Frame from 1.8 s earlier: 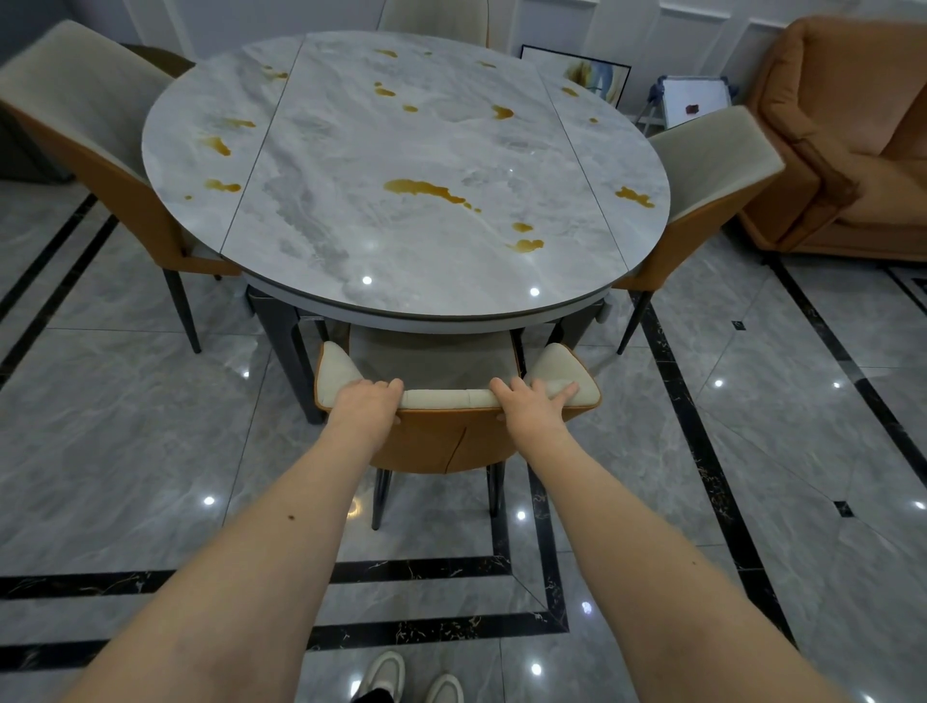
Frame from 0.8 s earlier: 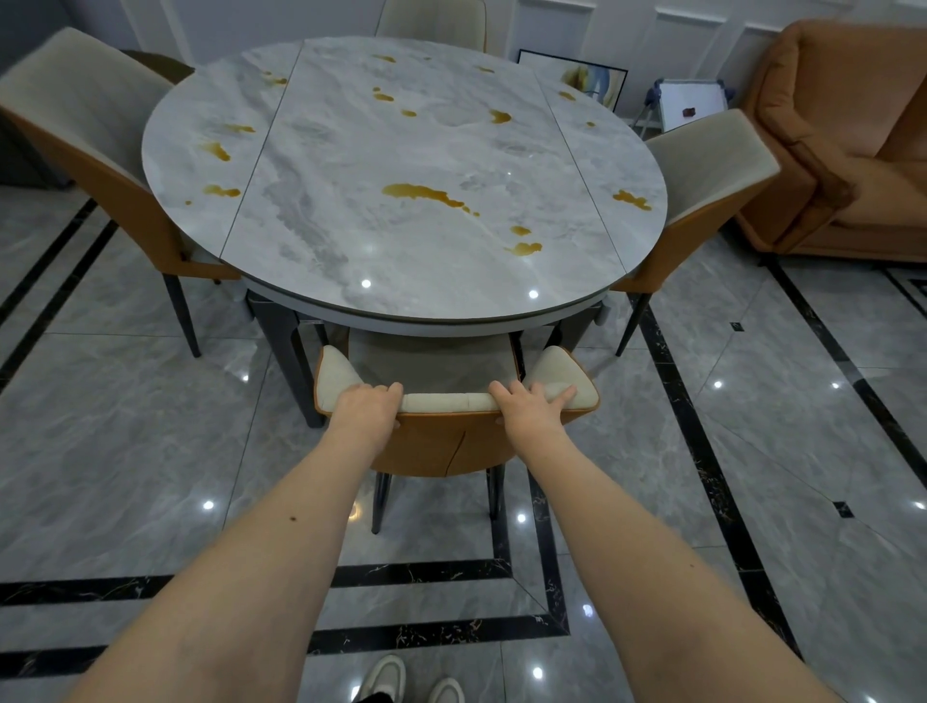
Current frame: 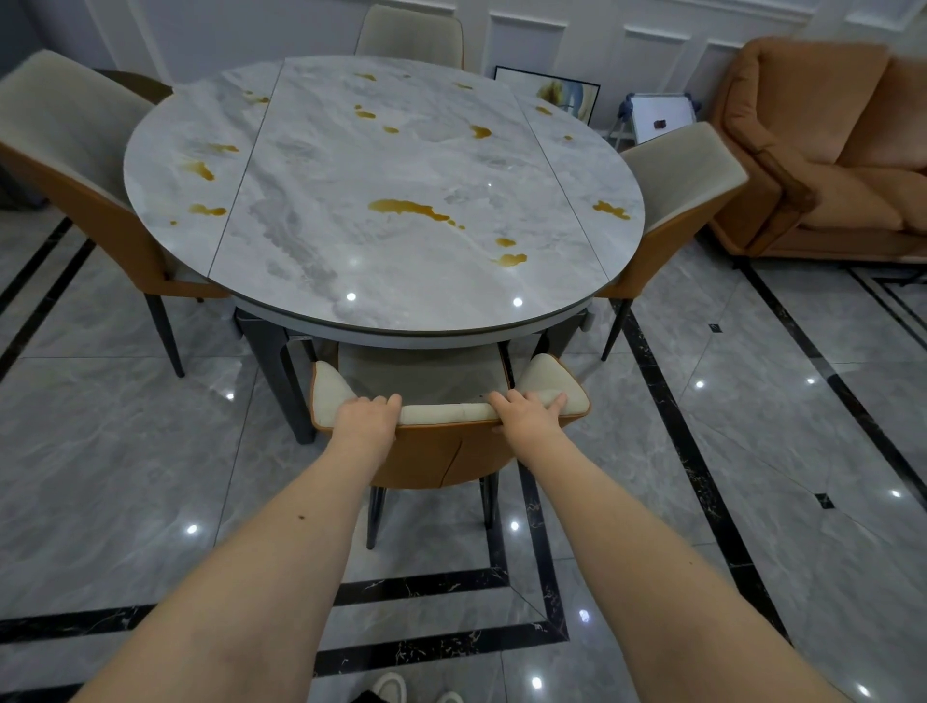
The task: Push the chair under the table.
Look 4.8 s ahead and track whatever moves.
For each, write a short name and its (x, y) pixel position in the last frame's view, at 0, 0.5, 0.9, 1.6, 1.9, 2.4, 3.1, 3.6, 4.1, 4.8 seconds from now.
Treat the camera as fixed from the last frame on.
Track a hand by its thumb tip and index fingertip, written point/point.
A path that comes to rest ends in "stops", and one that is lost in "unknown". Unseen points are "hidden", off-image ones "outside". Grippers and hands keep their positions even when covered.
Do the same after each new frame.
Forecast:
orange and cream dining chair: (439, 416) (439, 416) (437, 414) (439, 415) (439, 416) (438, 415) (444, 416) (714, 212) stops
orange and cream dining chair: (672, 206) (672, 206) (672, 206) (672, 206) (672, 206) (672, 206) (672, 206) (672, 206) (672, 206) (691, 190)
left hand: (390, 423)/(391, 400) (389, 427)/(392, 398) (384, 421)/(389, 394) (381, 425)/(388, 393) (379, 427)/(386, 393) (385, 423)/(388, 392) (480, 423)/(469, 404) (645, 360)/(630, 355) (736, 284)/(719, 282) (784, 187)/(776, 184)
right hand: (503, 429)/(489, 400) (507, 428)/(490, 401) (499, 431)/(486, 402) (500, 435)/(486, 404) (500, 436)/(486, 402) (500, 436)/(487, 401) (523, 423)/(519, 401) (713, 366)/(706, 346) (789, 293)/(781, 279) (825, 203)/(818, 185)

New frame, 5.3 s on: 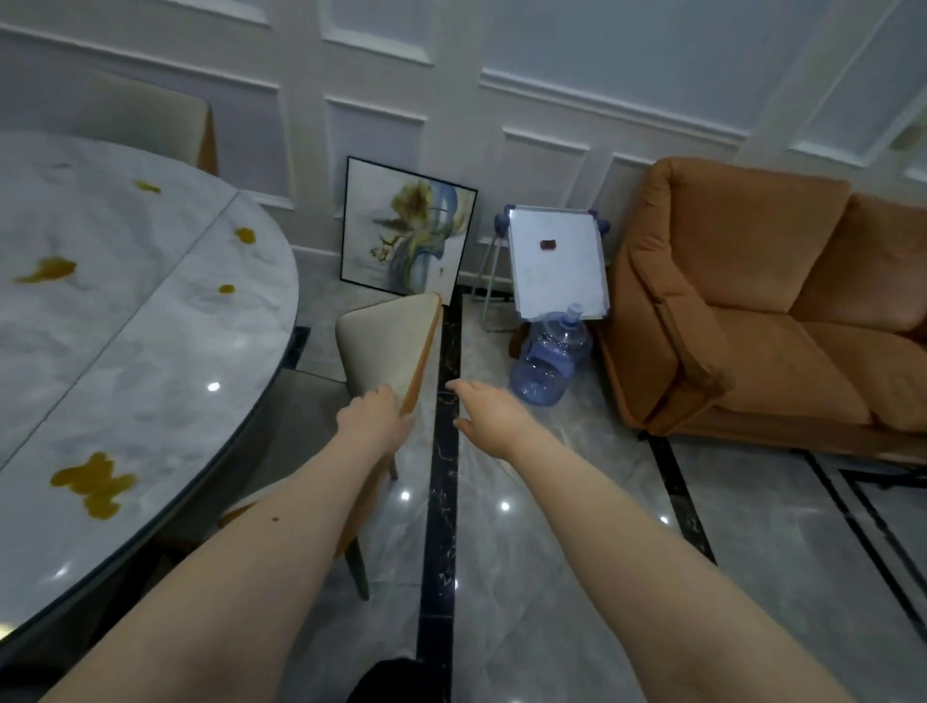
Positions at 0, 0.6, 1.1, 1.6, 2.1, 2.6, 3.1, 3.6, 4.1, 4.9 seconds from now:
orange and cream dining chair: (355, 406) (362, 409) (350, 427) (349, 423) (340, 402) stops
left hand: (412, 410)/(387, 401) (423, 415)/(389, 414) (416, 419)/(380, 418) (401, 414)/(370, 417) (393, 386)/(362, 391) (401, 396)/(368, 391) (392, 395)/(366, 392) stops
right hand: (455, 416)/(449, 376) (419, 377)/(392, 358) (425, 373)/(394, 361) (421, 347)/(405, 346) (406, 329)/(385, 326) (405, 327)/(392, 325) (407, 329)/(390, 327) (408, 326)/(392, 325) (415, 317)/(395, 315) (418, 312)/(387, 312)

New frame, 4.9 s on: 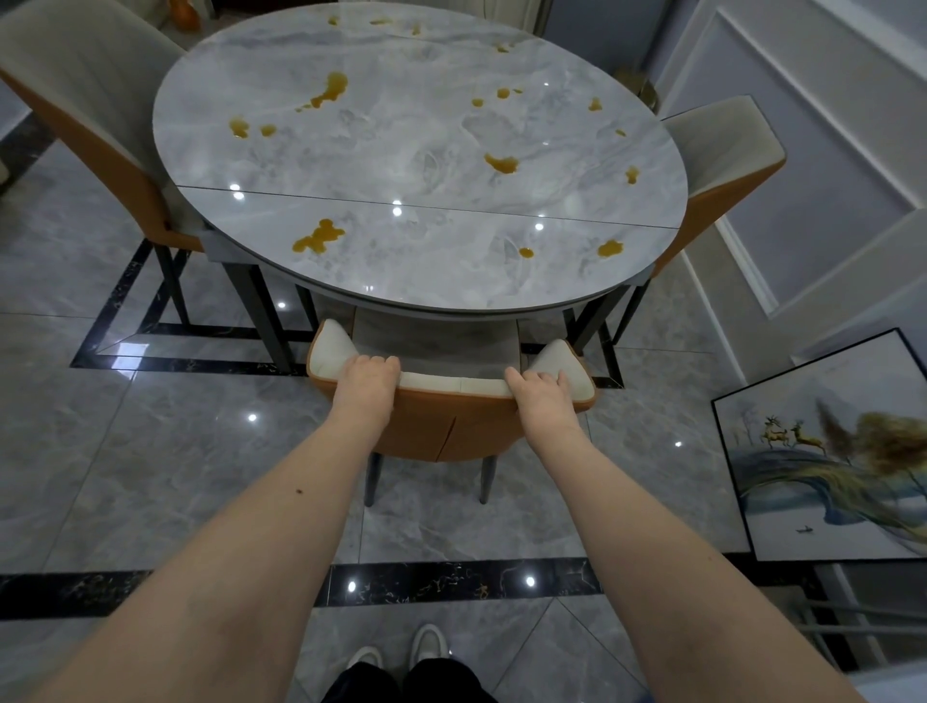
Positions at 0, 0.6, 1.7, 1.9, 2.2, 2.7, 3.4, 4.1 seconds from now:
orange and cream dining chair: (445, 386) (448, 381) (446, 382) (445, 381) (445, 382) (445, 382) (438, 382) (895, 24)
left hand: (385, 395)/(388, 367) (403, 390)/(396, 368) (397, 383)/(391, 376) (399, 382)/(391, 375) (396, 383)/(394, 372) (393, 384)/(391, 371) (474, 374)/(463, 363) (779, 313)/(762, 307)
right hand: (528, 411)/(508, 371) (533, 411)/(518, 374) (551, 416)/(527, 380) (547, 412)/(528, 383) (543, 413)/(528, 384) (539, 408)/(526, 386) (559, 403)/(546, 383) (851, 338)/(838, 316)

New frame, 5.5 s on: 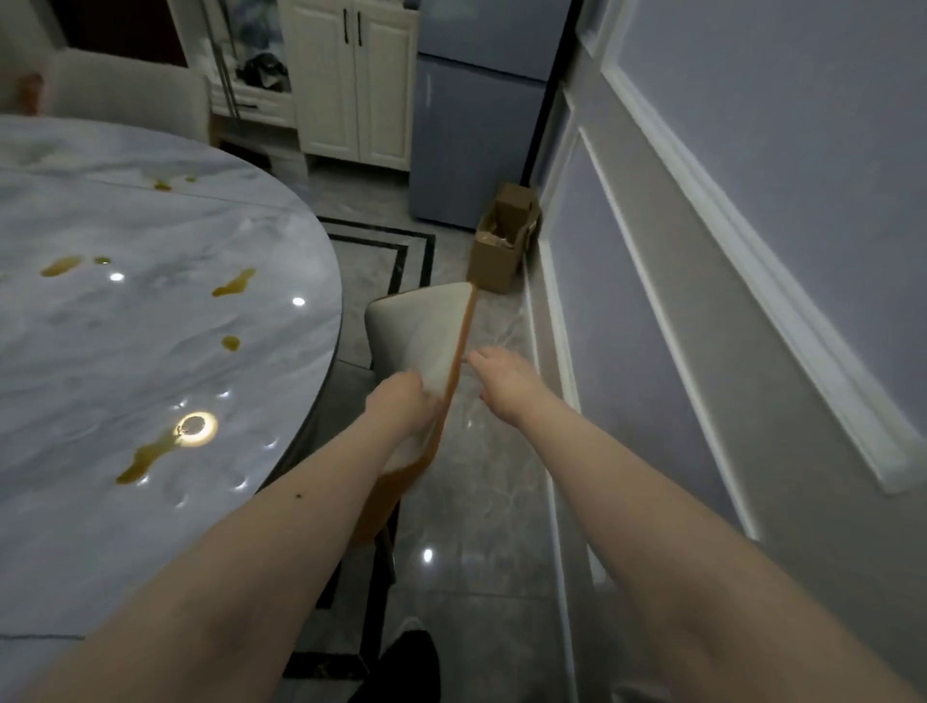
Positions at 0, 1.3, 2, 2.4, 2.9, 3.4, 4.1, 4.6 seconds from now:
orange and cream dining chair: (408, 391) (403, 395) (411, 393) (434, 390) (442, 391) (458, 393) (476, 391) (476, 392)
left hand: (441, 391)/(419, 387) (463, 380)/(431, 391) (462, 401)/(439, 392) (501, 385)/(459, 381) (504, 402)/(467, 376) (530, 398)/(481, 375) (550, 401)/(500, 376) (548, 403)/(499, 378)
right hand: (480, 383)/(463, 352) (465, 364)/(436, 366) (466, 344)/(450, 351) (488, 342)/(472, 349) (495, 336)/(480, 346) (509, 337)/(490, 347) (524, 334)/(511, 348) (525, 334)/(512, 347)

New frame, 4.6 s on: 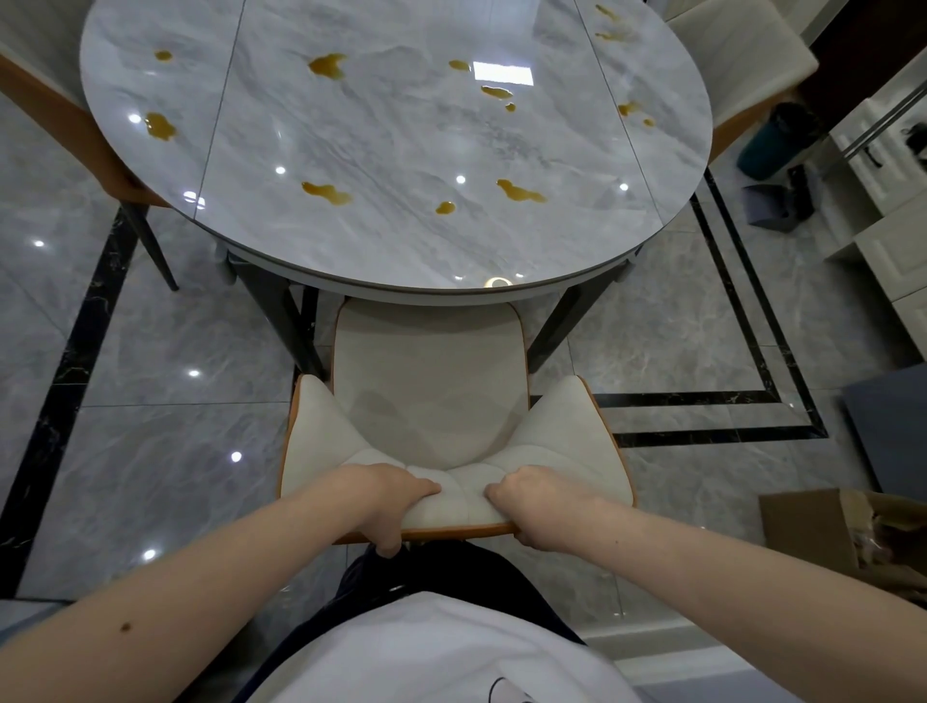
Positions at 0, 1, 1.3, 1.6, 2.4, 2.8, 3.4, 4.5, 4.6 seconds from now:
orange and cream dining chair: (449, 464) (447, 421) (447, 420) (446, 420) (446, 415) (447, 416) (448, 411) (464, 406) (464, 406)
left hand: (390, 547)/(442, 477) (394, 479)/(443, 426) (390, 482)/(444, 427) (392, 477)/(446, 425) (397, 473)/(447, 420) (396, 472)/(446, 421) (398, 467)/(449, 413) (608, 342)/(612, 323) (666, 328)/(664, 309)
right hand: (516, 508)/(496, 492) (505, 470)/(485, 437) (508, 477)/(486, 438) (506, 479)/(484, 439) (508, 467)/(493, 436) (508, 464)/(491, 436) (509, 447)/(492, 426) (675, 347)/(654, 318) (734, 331)/(714, 301)

